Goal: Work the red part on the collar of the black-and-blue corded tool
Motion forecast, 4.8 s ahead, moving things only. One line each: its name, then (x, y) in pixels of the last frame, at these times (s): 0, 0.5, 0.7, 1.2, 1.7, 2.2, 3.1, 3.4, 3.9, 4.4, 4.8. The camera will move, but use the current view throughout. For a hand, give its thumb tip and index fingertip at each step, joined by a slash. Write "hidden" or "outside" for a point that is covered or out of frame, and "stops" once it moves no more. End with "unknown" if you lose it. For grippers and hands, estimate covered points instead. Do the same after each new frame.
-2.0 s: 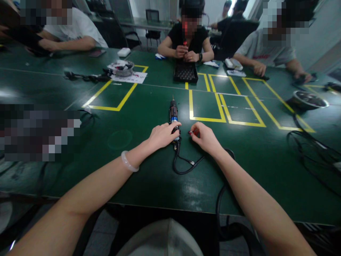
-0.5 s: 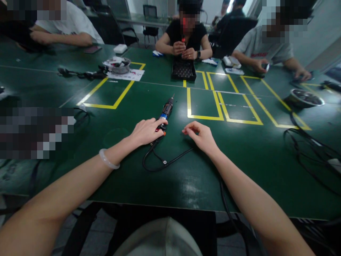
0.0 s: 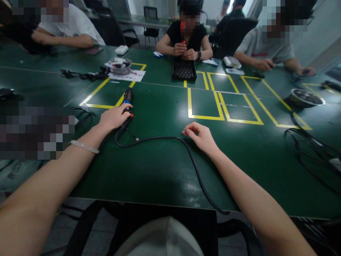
black-and-blue corded electric screwdriver: (127, 103) (124, 103) (129, 106) (144, 113) (166, 115) (167, 116) (168, 117) (173, 120) stops
small red switch part: (132, 115) (130, 114) (137, 118) (154, 125) (173, 130) (174, 128) (175, 129) (179, 130) (183, 132) (183, 135) (179, 136)
left hand: (130, 113)/(131, 108) (129, 113)/(130, 109) (134, 117)/(134, 113) (152, 124)/(149, 119) (174, 127)/(170, 124) (173, 127)/(171, 125) (171, 127)/(173, 125) (175, 131)/(177, 127) (175, 131)/(177, 128) (175, 131)/(177, 128) (172, 129)/(177, 125)
right hand: (187, 131)/(185, 132) (186, 132)/(184, 134) (185, 133)/(183, 134) (186, 132)/(184, 134) (188, 132)/(185, 133) (185, 136)/(183, 137) (182, 136)/(179, 130) (180, 136)/(179, 133) (189, 138)/(180, 130) (189, 137)/(182, 135) (181, 138)/(181, 137)

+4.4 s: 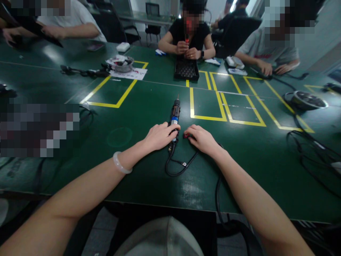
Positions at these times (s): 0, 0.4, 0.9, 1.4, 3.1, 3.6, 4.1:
small red switch part: (185, 135) (181, 136) (180, 137) (178, 136) hidden hidden hidden
right hand: (191, 137)/(184, 135) (184, 138)/(183, 138) (181, 139)/(178, 138) (181, 138)/(177, 138) (186, 134)/(184, 135) (185, 135)/(184, 137) (184, 136)/(183, 137)

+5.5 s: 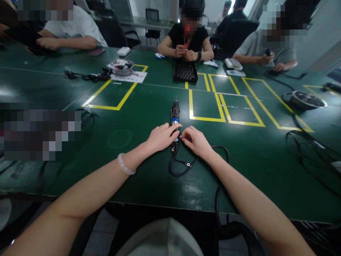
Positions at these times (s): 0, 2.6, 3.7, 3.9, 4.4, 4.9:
black-and-blue corded electric screwdriver: (175, 120) (134, 109) (178, 119) stops
small red switch part: (181, 137) hidden (191, 134) (188, 135) (183, 135) (181, 135)
left hand: (178, 132)/(181, 125) (140, 122)/(139, 118) (181, 129)/(183, 122) stops
right hand: (184, 139)/(184, 140) (186, 135)/(184, 136) (195, 136)/(192, 135) (192, 137)/(190, 135) (186, 137)/(184, 137) (185, 136)/(182, 136)

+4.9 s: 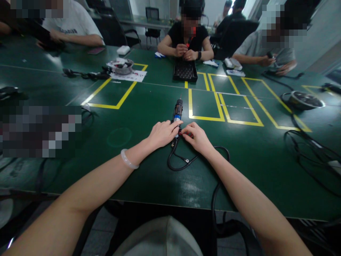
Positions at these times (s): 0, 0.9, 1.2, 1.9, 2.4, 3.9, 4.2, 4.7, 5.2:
black-and-blue corded electric screwdriver: (177, 118) (176, 118) (166, 118) (144, 111) (128, 106) (173, 117) stops
small red switch part: (181, 134) (179, 133) (166, 133) (148, 126) (136, 121) (188, 133) (179, 134) (176, 134) (175, 135)
left hand: (178, 128)/(181, 121) (176, 131)/(179, 123) (165, 131)/(168, 123) unknown
right hand: (184, 135)/(181, 135) (182, 136)/(183, 135) (187, 132)/(186, 132) (185, 134)/(183, 135) (183, 135)/(182, 137) (191, 135)/(189, 133) (181, 137)/(181, 136) (179, 138)/(178, 138) (180, 138)/(178, 137)

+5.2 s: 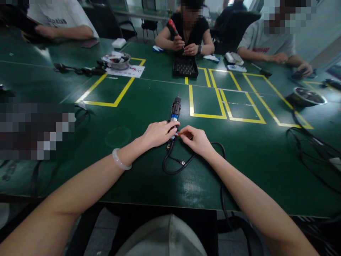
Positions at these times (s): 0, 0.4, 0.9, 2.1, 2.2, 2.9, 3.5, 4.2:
black-and-blue corded electric screwdriver: (175, 117) (174, 117) (146, 110) (129, 103) (131, 104) (168, 115) (174, 115) (173, 115)
small red switch part: (177, 134) (178, 134) (148, 124) (138, 118) (140, 119) (178, 131) (182, 133) (183, 132)
left hand: (176, 129)/(178, 124) (174, 133)/(177, 125) (147, 121)/(149, 116) (138, 117)/(135, 113) (139, 117)/(136, 114) (178, 130)/(173, 123) (181, 130)/(178, 123) (181, 130)/(178, 123)
right hand: (182, 137)/(179, 136) (182, 136)/(181, 134) (189, 131)/(187, 132) stops

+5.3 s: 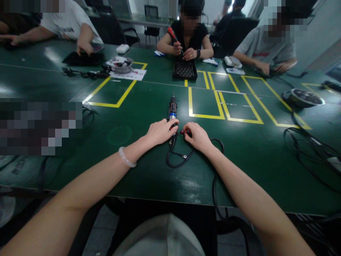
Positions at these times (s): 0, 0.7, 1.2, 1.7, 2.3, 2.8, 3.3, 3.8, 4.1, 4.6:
black-and-blue corded electric screwdriver: (173, 115) (173, 116) (173, 116) (168, 115) (124, 99) (122, 99) (162, 114) (176, 116) stops
small red switch part: (183, 132) (179, 131) (177, 130) (163, 129) (127, 112) (127, 111) (160, 127) (184, 136) (174, 131) (179, 133)
left hand: (178, 127)/(178, 123) (174, 125)/(178, 120) (177, 126)/(178, 121) (169, 130)/(171, 121) (126, 108)/(125, 102) (128, 108)/(127, 108) (168, 130)/(166, 125) (181, 127)/(181, 123) (175, 123)/(180, 119) (176, 123)/(180, 119)
right hand: (187, 134)/(184, 133) (182, 134)/(181, 134) (182, 134)/(179, 133) (183, 133)/(181, 130) (187, 130)/(184, 129) (186, 131)/(182, 130) (183, 136)/(180, 134) (185, 135)/(184, 135) (197, 134)/(194, 133) (183, 135)/(182, 135)

